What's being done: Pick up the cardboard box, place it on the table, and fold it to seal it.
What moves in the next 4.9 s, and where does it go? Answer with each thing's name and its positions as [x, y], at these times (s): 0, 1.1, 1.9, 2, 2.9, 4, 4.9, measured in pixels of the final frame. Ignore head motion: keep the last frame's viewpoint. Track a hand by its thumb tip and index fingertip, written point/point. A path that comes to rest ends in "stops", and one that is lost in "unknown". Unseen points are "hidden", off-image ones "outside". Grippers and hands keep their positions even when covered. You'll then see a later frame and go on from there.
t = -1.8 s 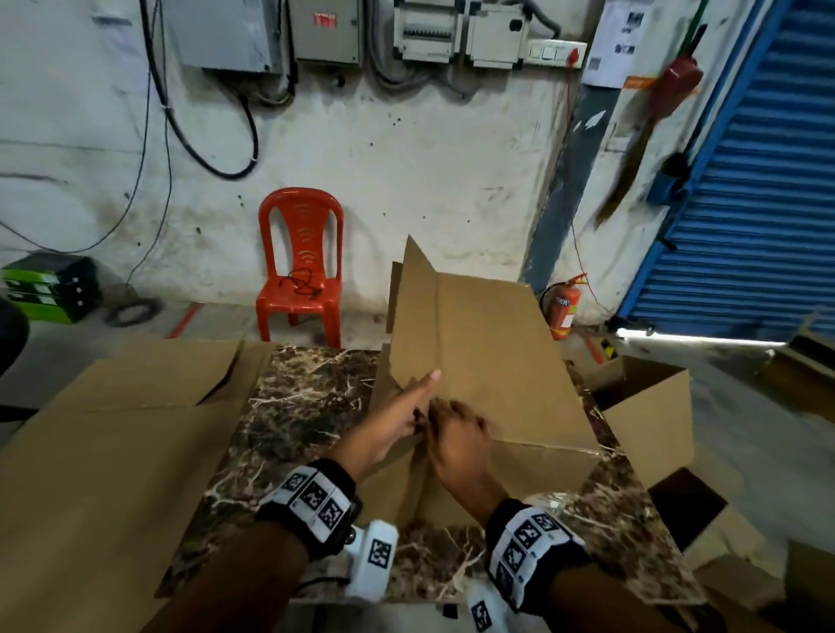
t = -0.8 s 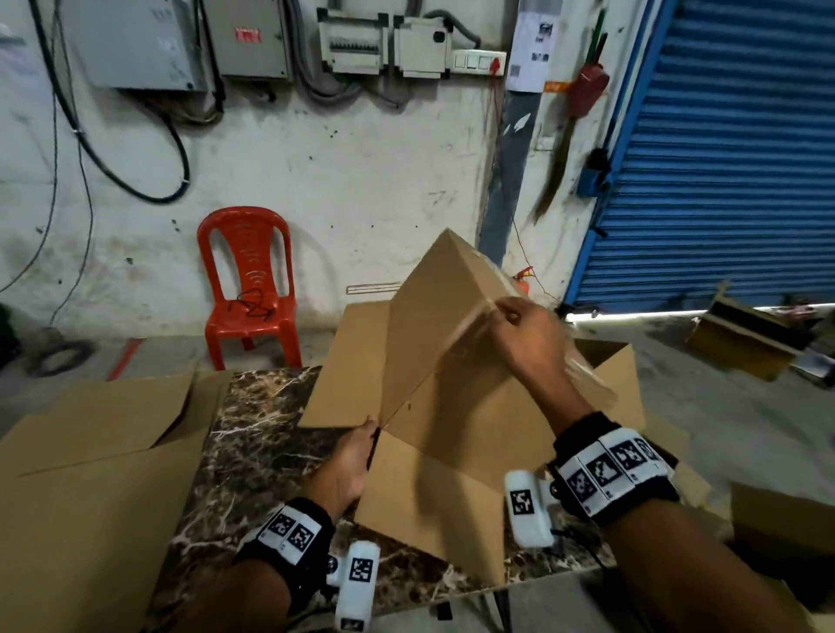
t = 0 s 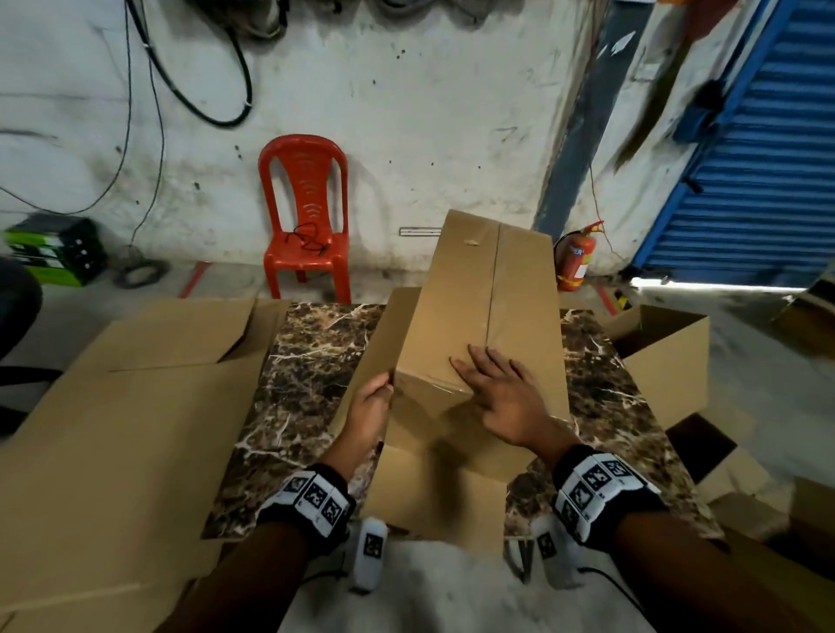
short clear tape strip: [437, 385] [374, 413] [438, 351] [441, 346] [477, 354] [494, 403] [610, 405]
left hand: [388, 394]/[396, 379] [359, 411]/[367, 417] [435, 317]/[441, 325] [434, 306]/[442, 310] [422, 370]/[429, 350] [440, 374]/[441, 364] [443, 371]/[439, 362]
right hand: [469, 403]/[455, 355] [429, 373]/[436, 358] [442, 388]/[429, 377] [456, 383]/[434, 374] [472, 367]/[463, 373] [526, 408]/[517, 395] [617, 399]/[605, 391]

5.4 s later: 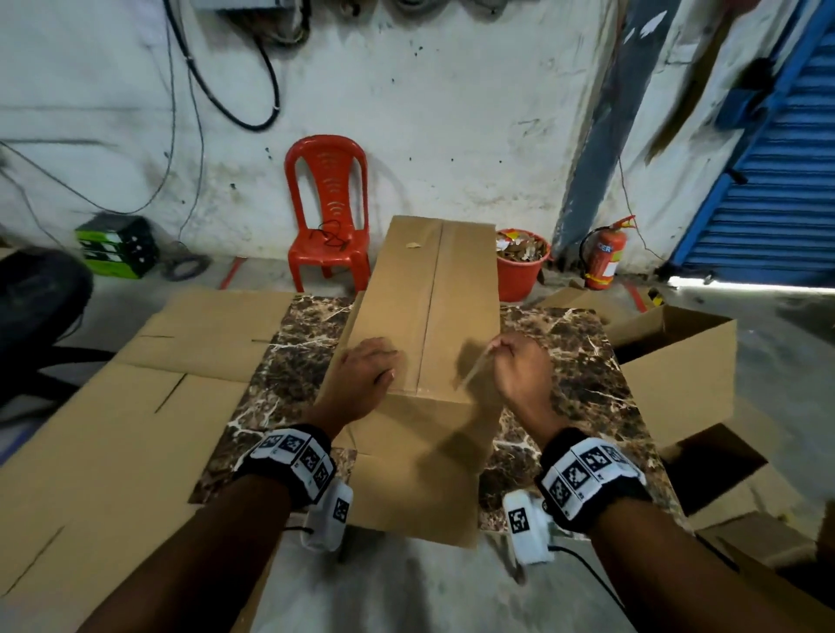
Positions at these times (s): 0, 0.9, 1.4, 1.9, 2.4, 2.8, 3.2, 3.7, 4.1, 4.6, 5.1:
brown cardboard box: [424, 359] [424, 360] [411, 346] [431, 357] [450, 355] [442, 348] [436, 341] [453, 349] [492, 364] [498, 363] [498, 359]
short clear tape strip: [478, 363] [494, 342] [482, 340] [469, 338] [456, 336] [439, 348] [476, 333] [460, 313] [413, 363] [414, 362] [419, 361]
left hand: [392, 371]/[394, 357] [367, 333]/[356, 325] [372, 312]/[378, 316] [430, 368]/[405, 369] [368, 315]/[353, 308] [351, 273]/[339, 269] [335, 286]/[326, 305] [361, 355]/[347, 377] [363, 430]/[375, 430] [388, 433]/[382, 436] [385, 432]/[385, 436]
right hand: [497, 342]/[483, 349] [491, 342]/[498, 338] [470, 344]/[492, 331] [525, 320]/[533, 310] [447, 340]/[461, 327] [429, 346]/[445, 341] [473, 332]/[482, 326] [455, 320]/[450, 304] [404, 369]/[399, 363] [400, 364]/[399, 360] [408, 362]/[402, 358]

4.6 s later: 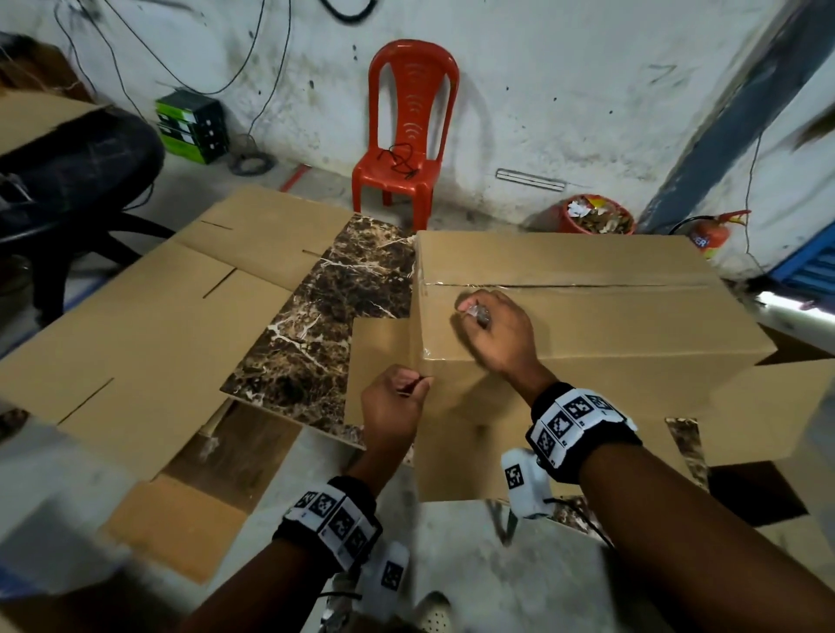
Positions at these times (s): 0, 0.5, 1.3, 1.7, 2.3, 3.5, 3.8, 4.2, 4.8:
brown cardboard box: [574, 339] [576, 335] [588, 336] [586, 322] [564, 314] [524, 292] [515, 286] [517, 282] [514, 278]
short clear tape strip: [476, 313] [483, 313] [469, 314] hidden hidden hidden hidden [447, 268] [445, 270]
long clear tape strip: [561, 286] [561, 286] [391, 273] [396, 278] [434, 293] [524, 269] [523, 275] [535, 258] [543, 263]
left hand: [430, 380]/[422, 381] [427, 379]/[426, 383] [342, 253]/[343, 261] [368, 241]/[372, 243] [420, 261]/[415, 265] [410, 212]/[402, 221] [419, 242]/[412, 243] [427, 204]/[419, 209] [453, 211]/[441, 207]
right hand: [462, 312]/[460, 308] [471, 312]/[463, 305] [454, 309]/[461, 273] [456, 275]/[464, 294] [451, 268]/[459, 274] [421, 255]/[445, 230] [419, 267]/[436, 232] [423, 275]/[469, 214] [429, 274]/[459, 228]

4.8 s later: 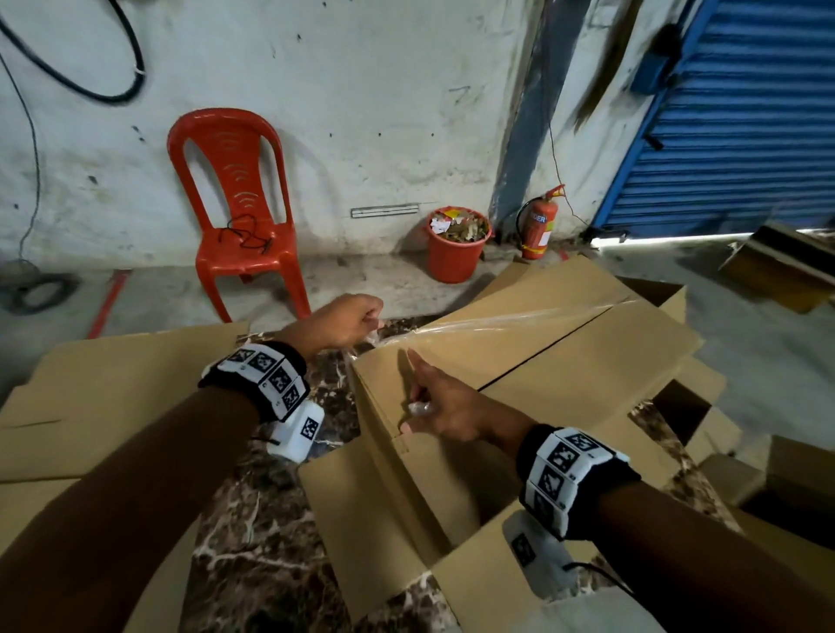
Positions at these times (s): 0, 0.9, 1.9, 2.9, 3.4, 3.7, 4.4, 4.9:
brown cardboard box: [509, 398] [495, 403] [531, 382] [538, 369] [534, 372] [535, 371] [520, 381] [531, 372]
long clear tape strip: [476, 322] [469, 290] [579, 302] [643, 286] [655, 294] [633, 291] [665, 322] [736, 316]
left hand: [381, 322]/[369, 326] [467, 270]/[468, 276] [591, 339]/[529, 308] [611, 342]/[577, 291] [612, 352]/[587, 303] [615, 350]/[586, 303] [608, 353]/[587, 301] [630, 341]/[606, 299]
right hand: [406, 426]/[408, 350] [496, 305]/[511, 279] [594, 284]/[596, 277] [656, 286]/[675, 263] [652, 280]/[649, 299] [636, 295]/[639, 294] [686, 318]/[691, 325] [768, 312]/[766, 311]

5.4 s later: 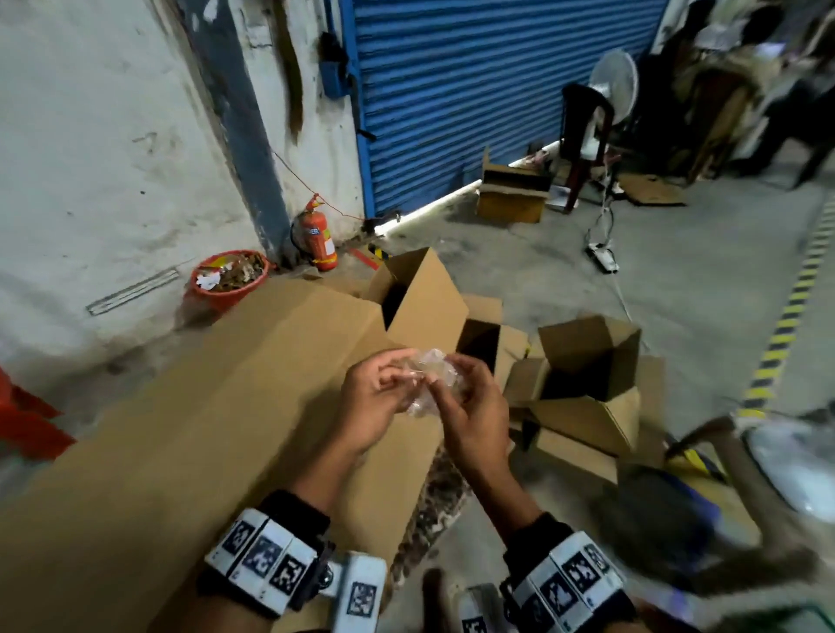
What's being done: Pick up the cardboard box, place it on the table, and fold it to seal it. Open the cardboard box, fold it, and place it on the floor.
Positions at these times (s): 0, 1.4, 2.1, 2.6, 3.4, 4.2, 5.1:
brown cardboard box: [222, 444] [222, 444] [222, 444] [222, 444] [217, 462] [221, 454] [228, 450]
long clear tape strip: [431, 381] outside hidden hidden hidden hidden hidden
left hand: [422, 379]/[420, 352] outside [564, 524]/[560, 497] [144, 495]/[149, 462] [127, 534]/[84, 535] [194, 489]/[146, 495] [177, 466]/[189, 432]
right hand: [433, 373]/[446, 356] outside [689, 584]/[672, 545] [333, 502]/[325, 466] [253, 428]/[245, 388] [196, 408]/[224, 399] [283, 401]/[306, 405]

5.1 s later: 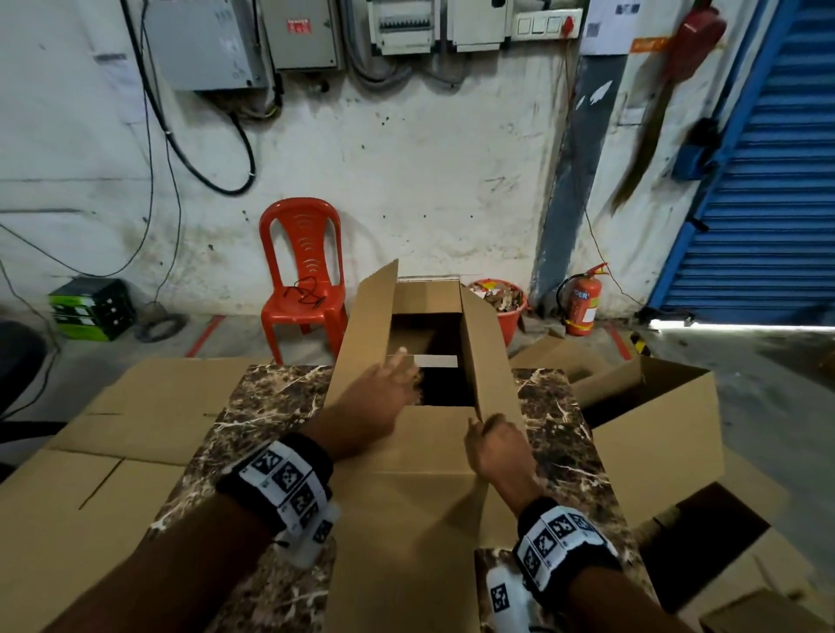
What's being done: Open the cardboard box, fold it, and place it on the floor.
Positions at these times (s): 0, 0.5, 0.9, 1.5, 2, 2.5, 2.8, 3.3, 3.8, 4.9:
brown cardboard box: [417, 424] [405, 419] [405, 419] [399, 416] [391, 427] [390, 453] [391, 483] [388, 422] [380, 397] [385, 389]
left hand: [390, 409]/[407, 393] [319, 413]/[319, 422] [343, 408]/[330, 390] [289, 396]/[318, 396] [310, 472]/[325, 414] [322, 561]/[298, 538] [314, 518]/[297, 506] [321, 344]/[322, 320] [357, 318]/[361, 311] [355, 351]/[351, 326]
right hand: [473, 419]/[487, 435] [474, 420]/[488, 429] [469, 421]/[482, 391] [416, 372]/[427, 385] [422, 484]/[417, 453] [433, 544]/[436, 516] [432, 570]/[452, 561] [430, 339]/[440, 329] [443, 376]/[463, 331] [445, 374]/[461, 337]

